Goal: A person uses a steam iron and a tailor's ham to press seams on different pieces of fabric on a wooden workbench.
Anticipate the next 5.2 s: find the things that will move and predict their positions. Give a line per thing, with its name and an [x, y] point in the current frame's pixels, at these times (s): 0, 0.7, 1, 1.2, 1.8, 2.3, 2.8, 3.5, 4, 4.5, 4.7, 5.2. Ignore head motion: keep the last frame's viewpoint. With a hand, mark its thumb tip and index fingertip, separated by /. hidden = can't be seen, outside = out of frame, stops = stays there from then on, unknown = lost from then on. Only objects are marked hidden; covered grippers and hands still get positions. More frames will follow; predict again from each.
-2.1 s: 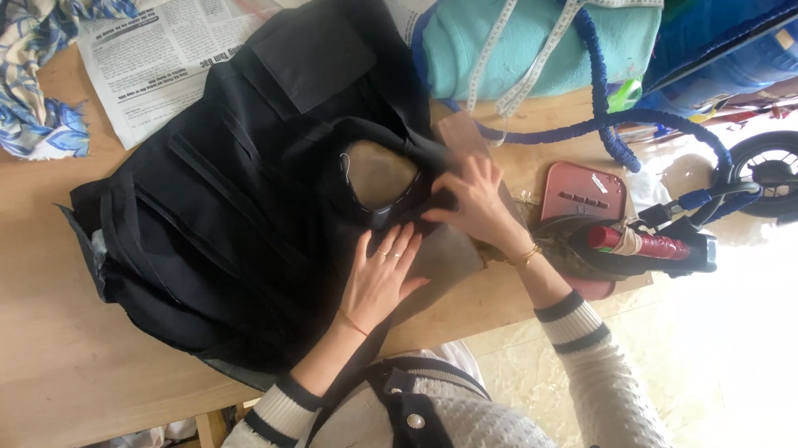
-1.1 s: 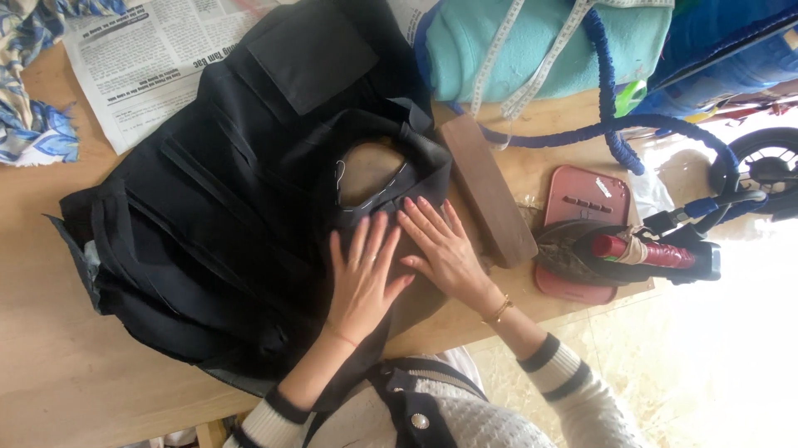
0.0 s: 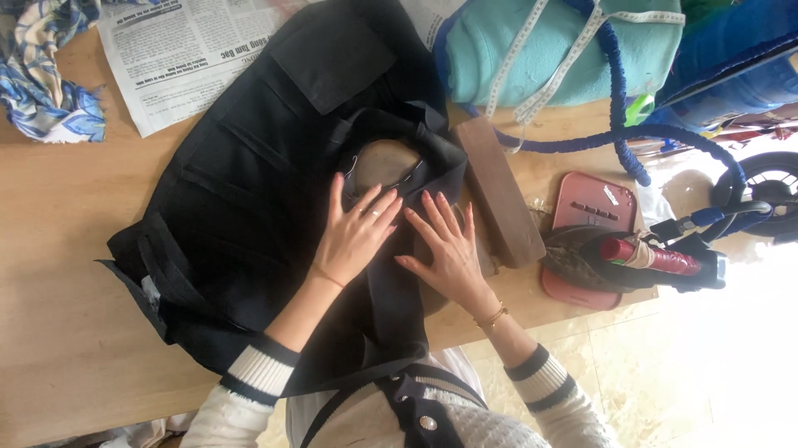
black garment: [281, 205] [285, 182] [286, 175] [295, 164] [302, 174] [299, 176] [293, 182] [293, 183] [304, 167] [308, 163] [293, 176] [282, 188]
left hand: [394, 225]/[401, 200] [394, 227]/[407, 206] [386, 227]/[407, 204] [391, 232]/[419, 213] [394, 230]/[416, 211] [392, 223]/[407, 198] [400, 223]/[413, 201] [396, 238]/[415, 229] [388, 242]/[417, 226] [393, 240]/[421, 223] [398, 245]/[420, 223] [401, 229]/[399, 206]
right hand: [394, 263]/[405, 210] [450, 246]/[466, 206] [617, 269]/[657, 223] [665, 284]/[700, 248] [430, 221]/[424, 214] [424, 209]/[421, 211] [427, 217]/[423, 218] [484, 215]/[471, 197] [672, 297]/[709, 242] [633, 281]/[662, 226] [512, 263]/[517, 230] [405, 258]/[404, 215]

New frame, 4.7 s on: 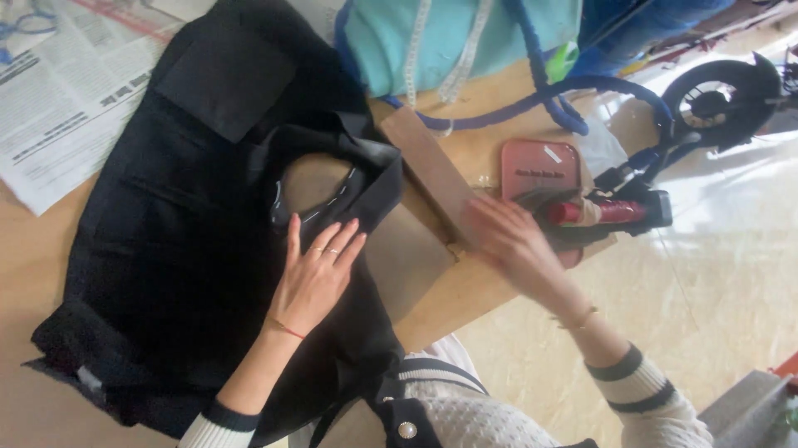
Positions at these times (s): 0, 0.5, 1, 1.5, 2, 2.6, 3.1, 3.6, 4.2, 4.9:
black garment: [214, 224] [208, 238] [205, 237] [203, 240] [204, 238] [206, 238] [207, 240] stops
left hand: [349, 264]/[366, 236] [349, 245]/[341, 222] [348, 237]/[339, 213] [327, 236]/[335, 214] [327, 237]/[335, 220] [336, 239]/[341, 224] [337, 241]/[343, 224] [325, 238]/[329, 229] [302, 225]/[312, 211] [361, 298]/[344, 250]
right hand: [466, 255]/[463, 221] [358, 276]/[346, 233] [348, 232]/[338, 203] [371, 239]/[364, 235] [351, 222]/[347, 199] [404, 256]/[400, 236] [354, 305]/[340, 235] [356, 297]/[342, 236] stops

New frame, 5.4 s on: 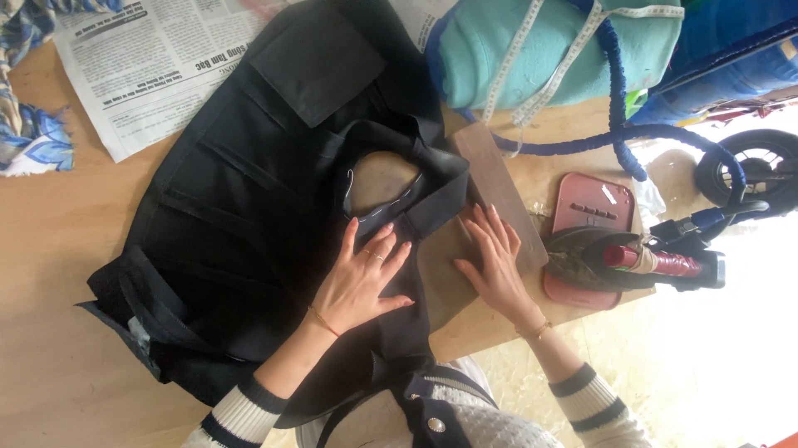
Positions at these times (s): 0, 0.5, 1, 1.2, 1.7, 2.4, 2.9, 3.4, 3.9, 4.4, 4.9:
black garment: [274, 214] [269, 210] [278, 230] [280, 228] [277, 221] [265, 220] stops
blue and white floral cloth: [15, 50] [15, 50] [15, 50] [15, 50] outside [498, 27] [454, 141] [449, 133] [494, 20] [448, 123] [426, 161]
left hand: [413, 302]/[410, 246] [419, 306]/[410, 243] [425, 299]/[417, 240] [427, 297]/[417, 239] [426, 292]/[414, 235] stops
right hand: [451, 267]/[464, 221] [427, 282]/[421, 233] [247, 112]/[236, 92] [206, 36]/[189, 14] outside [580, 152]/[586, 127] [448, 260]/[448, 232] [479, 203]/[479, 207] [546, 48]/[523, 45] [493, 271]/[483, 269] [455, 313]/[447, 304]

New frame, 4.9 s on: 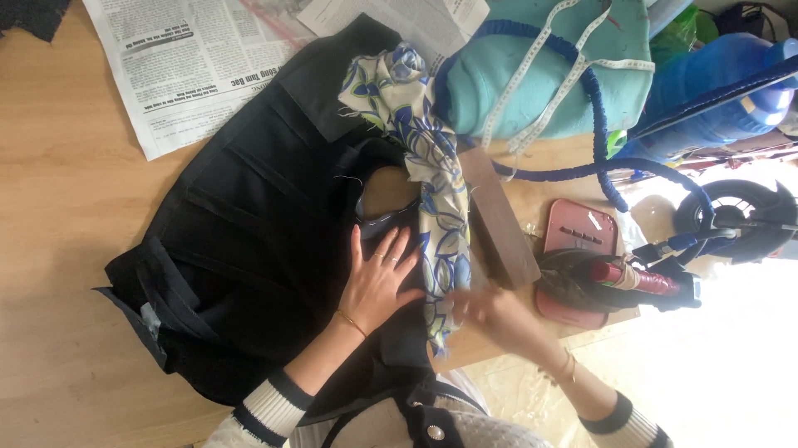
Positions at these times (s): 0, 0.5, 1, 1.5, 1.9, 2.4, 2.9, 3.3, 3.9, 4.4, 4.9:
blue and white floral cloth: [434, 168] [428, 167] [429, 160] [407, 176] [422, 181] [429, 181] [428, 181] [426, 180] [434, 176] [456, 177] [461, 182]
left hand: [426, 291]/[420, 251] [425, 290]/[419, 252] [426, 289]/[420, 250] [422, 289]/[413, 250] [426, 288]/[414, 246] [425, 289]/[404, 261] [424, 291]/[400, 269] [426, 291]/[401, 266] [420, 267]/[419, 237] [428, 283]/[431, 243] [430, 287]/[430, 243]
right hand: [452, 314]/[445, 307] [454, 200]/[459, 203] [443, 202]/[444, 212] [431, 220]/[452, 211] [477, 222]/[481, 224] [421, 261]/[420, 228] [441, 246]/[434, 223] [430, 270]/[418, 241] [425, 277]/[418, 244] [597, 313]/[618, 291] [610, 295]/[627, 268]

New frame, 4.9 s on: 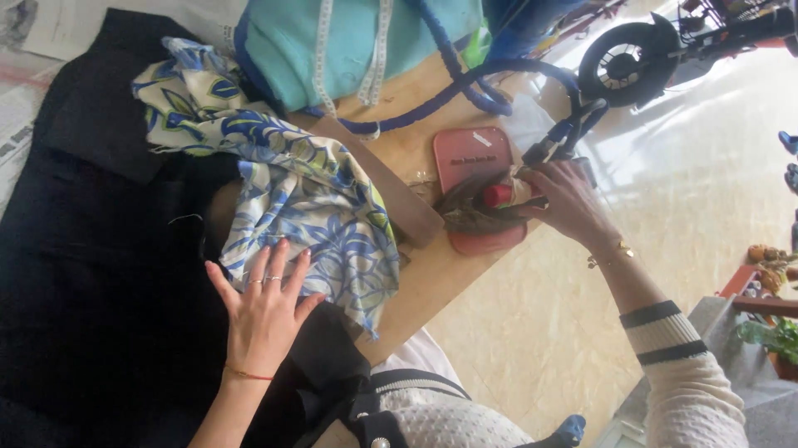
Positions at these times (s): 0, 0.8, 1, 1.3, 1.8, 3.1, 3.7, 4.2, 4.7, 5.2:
blue and white floral cloth: [293, 180] [271, 173] [271, 175] [261, 173] [254, 167] [247, 173] [254, 174] stops
steam iron with red handle: [514, 199] [401, 246] [370, 245] [337, 242] [335, 243] [331, 239] [333, 236] [335, 235] [336, 234] [455, 244]
left hand: [327, 295]/[307, 250] [323, 290]/[299, 258] [318, 287]/[296, 260] [283, 271]/[271, 258] [233, 242]/[222, 241] [210, 240]/[206, 244] [169, 253]/[162, 257] [173, 254]/[167, 257] [188, 252]/[180, 252] [219, 241]/[207, 235]
right hand: [514, 212]/[520, 178] [387, 247]/[389, 208] [341, 248]/[358, 220] [302, 244]/[325, 214] [300, 245]/[324, 214] [290, 248]/[318, 209] [290, 237]/[315, 208] [288, 242]/[314, 207] [289, 248]/[315, 209] [429, 227]/[440, 210]

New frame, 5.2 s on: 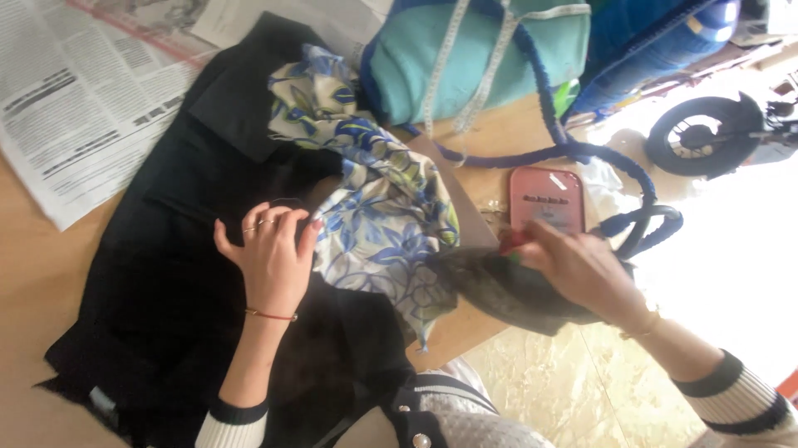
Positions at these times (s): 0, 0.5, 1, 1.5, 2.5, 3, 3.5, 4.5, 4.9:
black garment: [218, 255] [218, 255] [218, 255] [218, 255] [223, 277] [216, 281] [224, 283] [223, 274] [228, 276]
blue and white floral cloth: [380, 180] [382, 177] [389, 187] [199, 69] [127, 85] stops
steam iron with red handle: [524, 276] [559, 229] stops
wooden clapper block: [464, 205] [464, 205] [464, 205] [444, 202] [364, 227] [359, 233] [447, 236] [445, 223] [439, 198]
left hand: [316, 226]/[305, 218] [331, 223]/[316, 214] [373, 138]/[368, 154] [203, 93]/[198, 62] [350, 301]/[339, 285] [342, 295]/[336, 288] [383, 316]/[358, 281] [404, 274]/[376, 234] [392, 274]/[364, 233]
right hand: [512, 253]/[521, 241] [565, 201]/[573, 198] [568, 195]/[574, 172] [434, 225]/[439, 185] [352, 246]/[348, 197] [347, 245]/[342, 193] [435, 230]/[450, 188] [428, 234]/[432, 189] [421, 206]/[430, 161]

